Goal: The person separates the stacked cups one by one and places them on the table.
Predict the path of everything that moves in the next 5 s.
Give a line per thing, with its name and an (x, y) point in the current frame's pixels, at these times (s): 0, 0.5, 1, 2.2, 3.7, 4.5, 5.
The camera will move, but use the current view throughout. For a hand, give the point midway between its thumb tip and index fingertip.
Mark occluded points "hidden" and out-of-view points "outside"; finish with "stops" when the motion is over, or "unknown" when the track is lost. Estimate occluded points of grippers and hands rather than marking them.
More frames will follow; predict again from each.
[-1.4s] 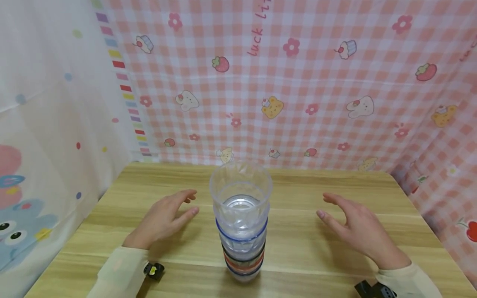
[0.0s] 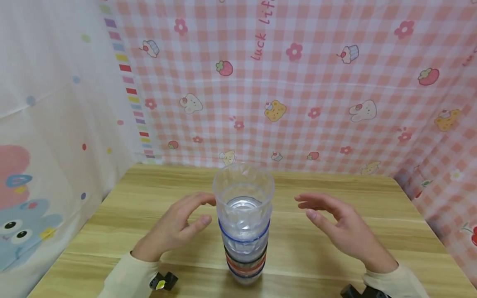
clear plastic cup: (244, 198) (244, 198) (244, 198) (244, 198) (245, 198) (250, 187) (261, 173)
left hand: (217, 204) (217, 207) (219, 205) (239, 203) stops
right hand: (298, 200) (289, 201) (281, 202) (264, 192) (247, 195) (249, 185) (259, 170)

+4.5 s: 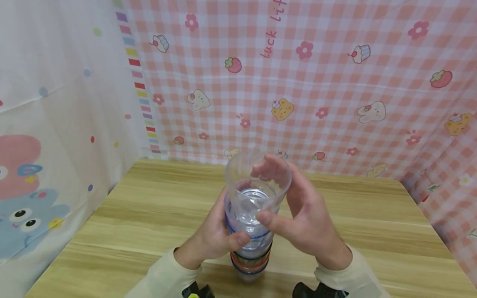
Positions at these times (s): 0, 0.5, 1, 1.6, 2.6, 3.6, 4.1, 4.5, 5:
clear plastic cup: (257, 185) (268, 171) (287, 167) (307, 168) (315, 177) (314, 191) (320, 196) (327, 199) (332, 203)
right hand: (258, 183) (269, 167) (285, 162) (304, 162) (314, 175) (311, 188) (317, 190) (321, 195) (327, 198)

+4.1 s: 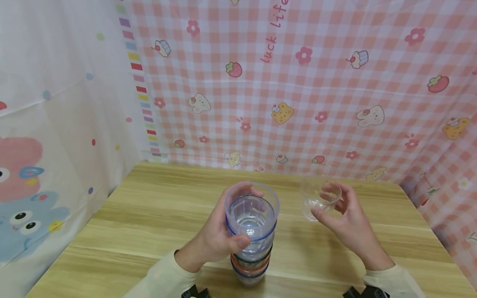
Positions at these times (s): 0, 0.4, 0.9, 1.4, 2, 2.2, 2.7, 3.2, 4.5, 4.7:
clear plastic cup: (320, 199) (326, 202) (332, 206) (337, 208) (341, 204) (345, 202) (349, 196) (355, 190) stops
right hand: (316, 193) (321, 198) (327, 201) (331, 204) (338, 200) (341, 198) (346, 195) (350, 191) (360, 183) (355, 181)

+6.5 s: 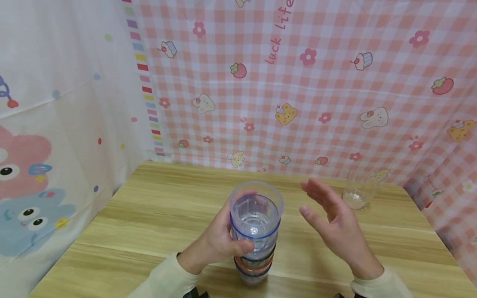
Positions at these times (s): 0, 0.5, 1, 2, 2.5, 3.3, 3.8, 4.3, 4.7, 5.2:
clear faceted plastic cup: (256, 215) (256, 215) (256, 215) (256, 215) (256, 215) (255, 214) (258, 205) (266, 194) (278, 191) (303, 187)
right hand: (301, 192) (294, 196) (287, 198) (264, 206) (260, 206) (260, 204) (263, 198) (270, 185) (282, 182) (305, 175)

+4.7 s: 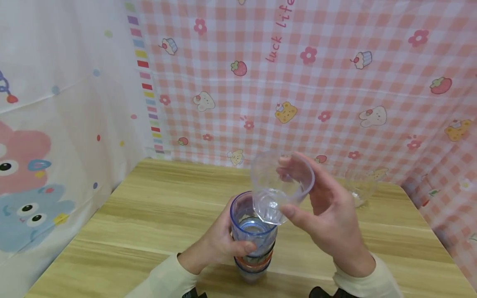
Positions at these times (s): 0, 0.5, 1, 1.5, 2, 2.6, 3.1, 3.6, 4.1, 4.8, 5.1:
clear faceted plastic cup: (279, 187) (303, 183) (315, 186) (321, 197) (327, 203) (328, 202) (328, 196) (327, 191) (327, 188) stops
right hand: (283, 178) (305, 172) (317, 179) (319, 188) (324, 195) (329, 197) (325, 195) (322, 192) (321, 188) (325, 186) (329, 190)

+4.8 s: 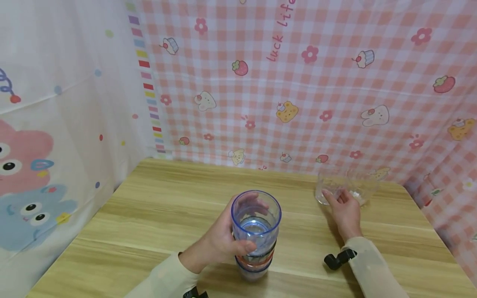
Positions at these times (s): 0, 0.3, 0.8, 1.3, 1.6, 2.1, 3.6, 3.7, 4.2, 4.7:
left hand: (255, 213) (256, 214) (256, 216) (257, 219) (257, 221) (257, 222) (259, 228) stops
right hand: (327, 186) (330, 189) (335, 195) (327, 194) (319, 195) (309, 199) (270, 213) (267, 214) (259, 214) (259, 213)

